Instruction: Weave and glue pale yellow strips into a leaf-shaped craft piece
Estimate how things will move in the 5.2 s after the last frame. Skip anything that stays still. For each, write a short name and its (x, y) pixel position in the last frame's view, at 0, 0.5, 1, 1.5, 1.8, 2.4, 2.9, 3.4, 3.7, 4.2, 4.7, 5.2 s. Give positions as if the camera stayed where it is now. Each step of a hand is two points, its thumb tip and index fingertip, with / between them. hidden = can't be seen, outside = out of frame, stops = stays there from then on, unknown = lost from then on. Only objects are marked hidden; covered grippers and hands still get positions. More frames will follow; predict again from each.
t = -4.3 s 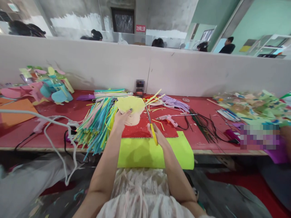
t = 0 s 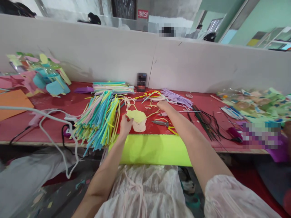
yellow and cream woven leaf piece: (137, 120) (139, 123) (138, 124) (140, 126) stops
long pale yellow pipe cleaner strip: hidden hidden hidden hidden hidden hidden hidden (118, 112) (118, 111) (138, 96) (160, 119) (163, 119)
left hand: (132, 116)/(130, 113) (130, 116)/(129, 114) (129, 117)/(128, 114) (133, 119)/(132, 116) (129, 117)/(127, 111) (140, 124)/(140, 124) (133, 125)/(134, 125) (117, 124)/(118, 125) (115, 121)/(115, 122) (125, 118)/(125, 118) (138, 126)/(140, 127) (144, 129)/(147, 128)

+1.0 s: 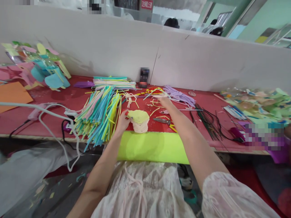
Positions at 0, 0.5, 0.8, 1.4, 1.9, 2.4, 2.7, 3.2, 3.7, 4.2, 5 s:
long pale yellow pipe cleaner strip: hidden hidden hidden hidden hidden (120, 108) (119, 107) (140, 93) (162, 116) (166, 117) (156, 116)
left hand: (131, 113)/(130, 111) (134, 115)/(133, 113) (130, 114)/(129, 108) (141, 122)/(142, 121) (134, 122)/(135, 122) (118, 120)/(119, 122) (116, 117)/(116, 118) (126, 115)/(126, 115) (139, 124)/(141, 124) (145, 127)/(149, 126) (139, 131)/(145, 129)

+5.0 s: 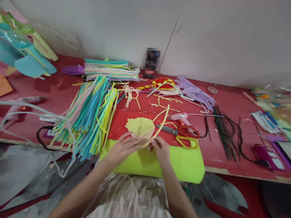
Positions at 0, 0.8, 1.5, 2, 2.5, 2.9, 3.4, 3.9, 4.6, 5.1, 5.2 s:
long pale yellow pipe cleaner strip: (161, 128) (170, 142) (169, 141) (169, 141) (168, 139) (167, 137) (168, 126) (165, 124) stops
left hand: (136, 147)/(143, 145) (141, 152)/(136, 136) (141, 150)/(136, 135) (142, 150)/(137, 135) (143, 152)/(137, 135) (143, 154)/(139, 135) (142, 154)/(140, 137) (141, 153)/(143, 138) (142, 152)/(141, 138) stops
right hand: (151, 139)/(150, 142) (152, 141)/(151, 142) (154, 140)/(152, 140) (153, 140)/(151, 141) (153, 139)/(152, 141) (153, 137)/(152, 140) (153, 131)/(153, 134) (152, 129)/(153, 134) stops

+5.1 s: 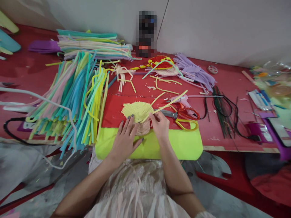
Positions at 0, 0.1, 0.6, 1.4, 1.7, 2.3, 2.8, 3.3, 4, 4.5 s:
long pale yellow pipe cleaner strip: (165, 107) (165, 106) (165, 106) (164, 104) (164, 105) (160, 100) (163, 101) (164, 105) (158, 111) (157, 110)
left hand: (141, 138)/(138, 124) (140, 136)/(137, 122) (138, 134)/(138, 123) (138, 134)/(138, 124) (138, 134)/(138, 124) (137, 134)/(138, 124) (138, 135)/(138, 123) (140, 136)/(142, 123) stops
right hand: (150, 113)/(151, 118) (150, 113)/(151, 118) (150, 113)/(151, 118) (149, 111)/(150, 117) (149, 111)/(150, 117) (144, 109)/(145, 115) (148, 109)/(149, 115) (150, 112)/(152, 118) (156, 119)/(151, 115) (155, 124)/(151, 115)

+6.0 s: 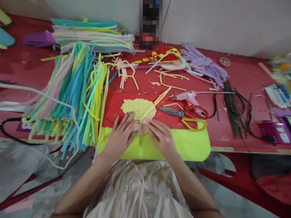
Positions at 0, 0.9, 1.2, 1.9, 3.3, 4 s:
left hand: (134, 132)/(137, 122) (134, 131)/(137, 122) (133, 123)/(137, 119) (135, 120)/(138, 120) (138, 134)/(137, 118) (139, 136)/(135, 120)
right hand: (150, 131)/(145, 123) (140, 120)/(140, 120) (143, 119)/(140, 119) (145, 119)/(141, 119) (144, 120)/(142, 119) (143, 121)/(142, 120)

